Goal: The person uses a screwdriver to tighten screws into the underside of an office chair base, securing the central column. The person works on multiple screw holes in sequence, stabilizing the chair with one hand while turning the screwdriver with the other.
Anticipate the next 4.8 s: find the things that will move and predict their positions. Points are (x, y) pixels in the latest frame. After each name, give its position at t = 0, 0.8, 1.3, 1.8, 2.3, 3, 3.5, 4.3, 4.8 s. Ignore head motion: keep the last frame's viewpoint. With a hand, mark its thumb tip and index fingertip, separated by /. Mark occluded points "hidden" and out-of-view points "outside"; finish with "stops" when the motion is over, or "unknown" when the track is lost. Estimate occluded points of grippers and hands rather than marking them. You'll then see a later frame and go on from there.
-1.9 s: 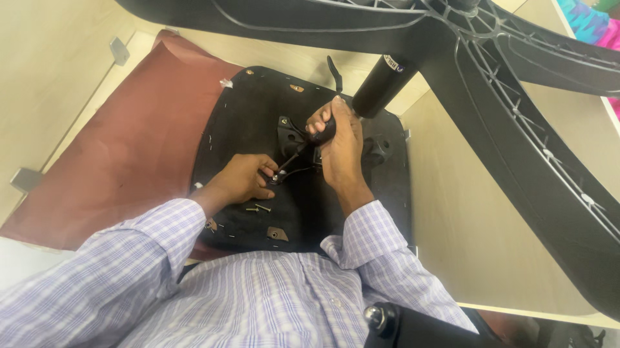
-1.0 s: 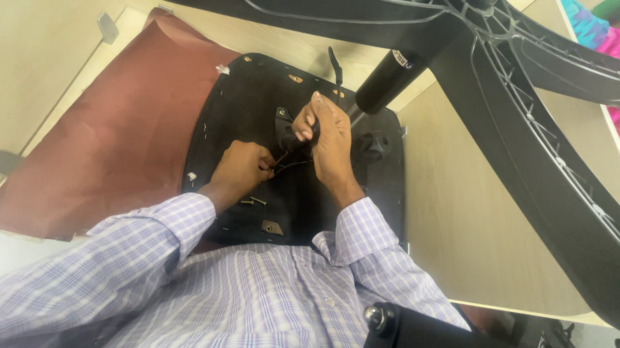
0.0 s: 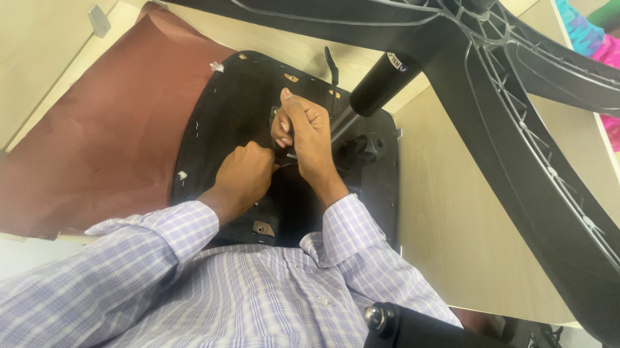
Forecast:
black-handled screwdriver: (286, 143) (288, 143) (280, 139) (282, 139) (279, 138) (278, 141) (271, 138) (278, 143) (278, 134)
left hand: (276, 166)/(264, 171) (270, 167)/(262, 169) (268, 168)/(262, 169) (273, 170)/(270, 164) (258, 161)/(274, 161) (270, 166)/(268, 162) (258, 159)/(271, 160) (270, 171)/(270, 163) (265, 162)/(270, 160)
right hand: (289, 92)/(292, 129) (299, 92)/(298, 131) (286, 85)/(281, 121) (285, 77)/(309, 115) (277, 82)/(280, 119) (277, 78)/(289, 122) (280, 97)/(280, 125) (269, 98)/(287, 123) (262, 97)/(286, 128)

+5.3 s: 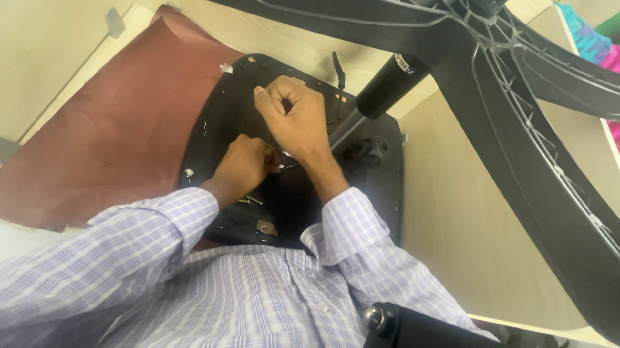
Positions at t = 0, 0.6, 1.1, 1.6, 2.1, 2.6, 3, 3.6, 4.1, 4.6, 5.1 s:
black-handled screwdriver: (286, 121) (280, 134) (276, 127) (279, 139) (277, 129) (296, 138) (280, 138) (286, 135) (297, 138) (305, 141) (305, 147)
left hand: (274, 168)/(273, 163) (276, 170)/(270, 166) (267, 160)/(272, 164) (274, 171)/(270, 166) (289, 138)/(288, 131) (298, 145)/(309, 133) (283, 137)/(291, 122) (291, 144)/(293, 129) (295, 155)/(289, 136) (272, 170)/(267, 170) (267, 179)/(268, 166)
right hand: (258, 91)/(285, 115) (254, 91)/(277, 115) (251, 90)/(273, 115) (283, 78)/(289, 118) (271, 72)/(277, 113) (319, 77)/(333, 122) (290, 99)/(289, 113) (292, 96)/(287, 111) (317, 94)/(306, 127) (337, 97)/(321, 123) (346, 110)/(334, 133)

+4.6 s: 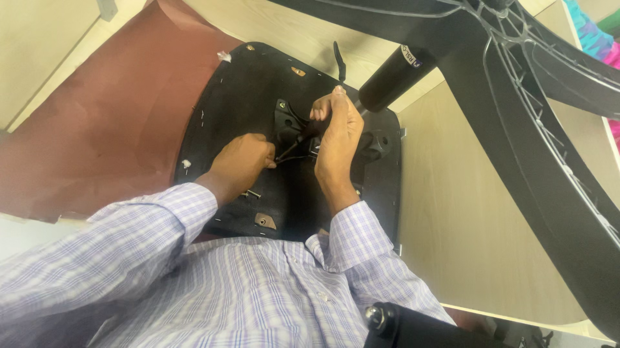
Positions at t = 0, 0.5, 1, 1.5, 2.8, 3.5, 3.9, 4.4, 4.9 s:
black-handled screwdriver: (308, 133) (308, 140) (304, 138) (300, 138) (304, 134) (303, 139) (294, 139) (293, 131) (296, 130)
left hand: (272, 163)/(267, 163) (267, 171)/(268, 159) (265, 172)/(268, 159) (263, 171)/(270, 156) (297, 136)/(305, 127) (295, 146)/(303, 135) (288, 143)/(296, 135) (273, 151)/(277, 135) (259, 170)/(265, 157)
right hand: (342, 89)/(324, 116) (351, 102)/(338, 126) (338, 101)/(326, 126) (330, 97)/(319, 124) (325, 88)/(325, 121) (357, 82)/(330, 127) (322, 83)/(310, 137) (287, 110)/(295, 107) (292, 120)/(307, 113)

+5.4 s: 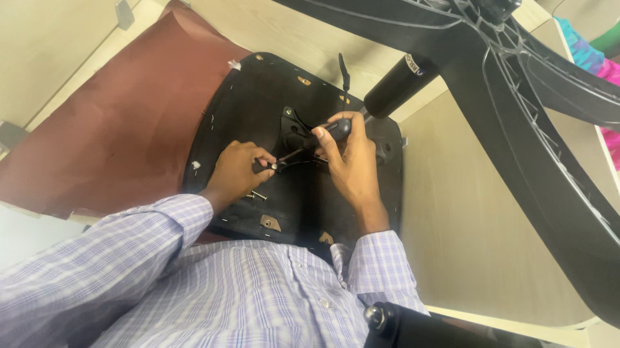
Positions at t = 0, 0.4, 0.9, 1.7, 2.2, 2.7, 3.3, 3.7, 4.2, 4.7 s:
black-handled screwdriver: (315, 141) (306, 144) (305, 143) (295, 132) (295, 132) (297, 137) (289, 139) (306, 139) (296, 139) (296, 138)
left hand: (271, 173)/(273, 163) (272, 173)/(273, 163) (274, 171)/(273, 161) (279, 170)/(276, 163) (268, 162)/(277, 161) (282, 165)/(280, 161) (276, 163)/(277, 158) (283, 170)/(279, 162) (274, 161)/(291, 155) (273, 161)/(290, 158)
right hand: (318, 129)/(331, 123) (306, 132)/(320, 124) (305, 133)/(319, 122) (290, 107)/(295, 107) (291, 109)/(293, 113) (319, 84)/(305, 119) (308, 87)/(296, 122) (331, 83)/(344, 116) (305, 97)/(298, 125) (305, 90)/(299, 122)

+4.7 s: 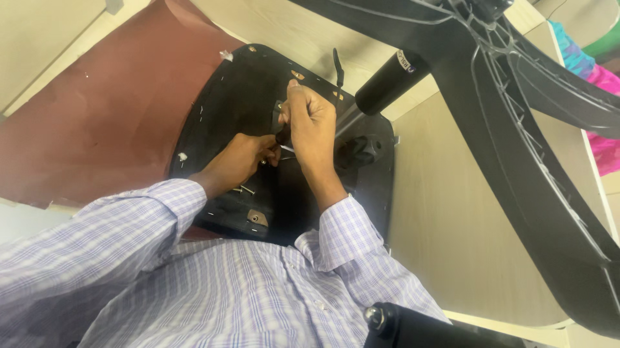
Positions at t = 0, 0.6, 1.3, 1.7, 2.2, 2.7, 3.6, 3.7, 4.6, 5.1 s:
black-handled screwdriver: (285, 133) (292, 138) (280, 121) (288, 138) (279, 130) (291, 132) (281, 123) (281, 129) (284, 122) (284, 134)
left hand: (262, 156)/(279, 153) (276, 154)/(281, 155) (276, 136)/(286, 128) (279, 146)/(285, 140) (275, 142)/(285, 134) (285, 138)/(298, 133) (282, 136)/(293, 121) (283, 138)/(289, 132) (283, 131)/(291, 123) (291, 142)/(296, 133)
right hand: (295, 85)/(289, 117) (303, 85)/(310, 124) (298, 74)/(288, 109) (298, 83)/(319, 122) (296, 84)/(284, 119) (310, 80)/(307, 118) (304, 83)/(293, 112) (309, 84)/(298, 120) (305, 64)/(320, 103) (314, 84)/(311, 128)

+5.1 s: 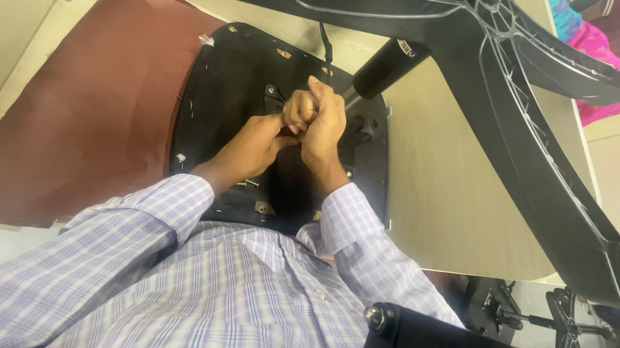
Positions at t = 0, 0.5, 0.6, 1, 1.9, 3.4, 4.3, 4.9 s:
black-handled screwdriver: (291, 131) (282, 124) (281, 127) (291, 125) (298, 127) (309, 119) (298, 132) (299, 132)
left hand: (297, 138)/(301, 127) (288, 137)/(282, 132) (289, 137)/(294, 123) (290, 134)/(295, 118) (295, 132)/(303, 115) (268, 140)/(272, 114) (262, 161)/(260, 152) (264, 157)/(258, 149)
right hand: (319, 79)/(319, 123) (301, 85)/(294, 107) (300, 85)/(298, 117) (311, 82)/(320, 118) (321, 68)/(319, 110) (368, 71)/(351, 101) (333, 96)/(320, 109) (340, 94)/(326, 105)

